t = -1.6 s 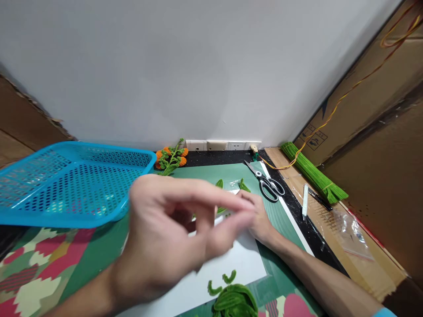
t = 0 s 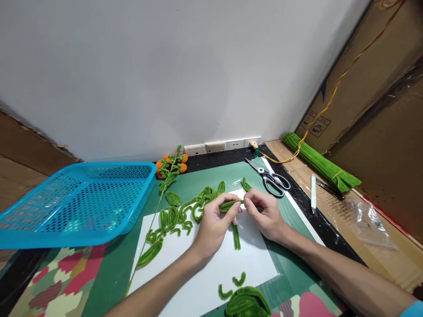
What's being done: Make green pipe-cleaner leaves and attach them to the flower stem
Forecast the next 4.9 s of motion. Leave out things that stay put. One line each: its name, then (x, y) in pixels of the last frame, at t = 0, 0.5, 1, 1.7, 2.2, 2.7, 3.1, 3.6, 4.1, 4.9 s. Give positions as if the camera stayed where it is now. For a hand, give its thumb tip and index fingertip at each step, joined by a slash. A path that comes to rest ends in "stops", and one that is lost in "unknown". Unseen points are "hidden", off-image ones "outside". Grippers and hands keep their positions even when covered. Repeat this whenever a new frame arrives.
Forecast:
green pipe-cleaner leaf: (229, 205) (226, 206) (227, 210) (227, 209) (228, 213) (233, 221) (230, 211) (229, 210) (242, 204) (247, 203)
left hand: (242, 203)/(242, 201) (242, 204)/(241, 202) (241, 206)/(245, 204) (243, 203)/(244, 205) (242, 208)/(243, 210) (243, 215)/(250, 215) (241, 207)/(243, 207) (243, 204)/(245, 208) (240, 202)/(241, 215) (250, 210)/(243, 215)
right hand: (244, 200)/(247, 210) (241, 200)/(245, 211) (241, 200)/(246, 213) (243, 201)/(246, 211) (241, 203)/(246, 215) (241, 202)/(252, 217) (244, 198)/(248, 213) (245, 206)/(244, 207) (247, 197)/(250, 207) (248, 192)/(258, 207)

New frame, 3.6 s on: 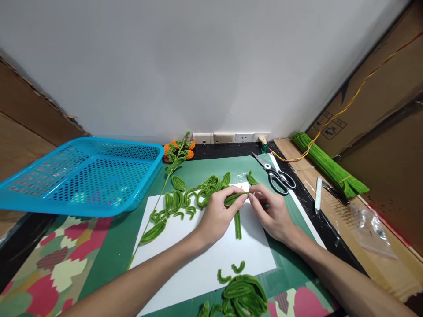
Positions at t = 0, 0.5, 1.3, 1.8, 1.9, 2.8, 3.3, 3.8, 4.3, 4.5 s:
green pipe-cleaner leaf: (233, 199) (247, 195) (252, 195) (251, 190) (252, 190) (250, 190) (253, 195) stops
left hand: (248, 195)/(250, 199) (246, 193)/(245, 205) (255, 201)/(247, 205) (246, 192)/(242, 208) (247, 192)/(242, 207) (246, 192)/(243, 201) (259, 207)/(254, 214) (258, 204)/(258, 217) (259, 209)/(253, 220) (257, 207)/(253, 218)
right hand: (249, 197)/(248, 198) (253, 188)/(254, 198) (254, 183)/(262, 200) (259, 187)/(251, 181) (260, 187)/(251, 181) (256, 189)/(245, 190) (257, 190)/(246, 185) (254, 193)/(242, 189) (255, 195)/(242, 189) (257, 192)/(247, 190)

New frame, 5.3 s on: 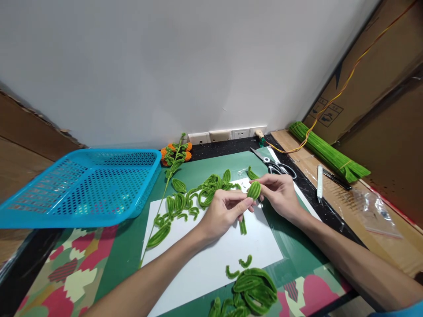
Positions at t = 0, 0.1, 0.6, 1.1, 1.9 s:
right hand: (252, 186)/(250, 188) (251, 186)/(250, 189) (253, 185)/(248, 190) (253, 187)/(248, 178) (251, 192)/(245, 198)

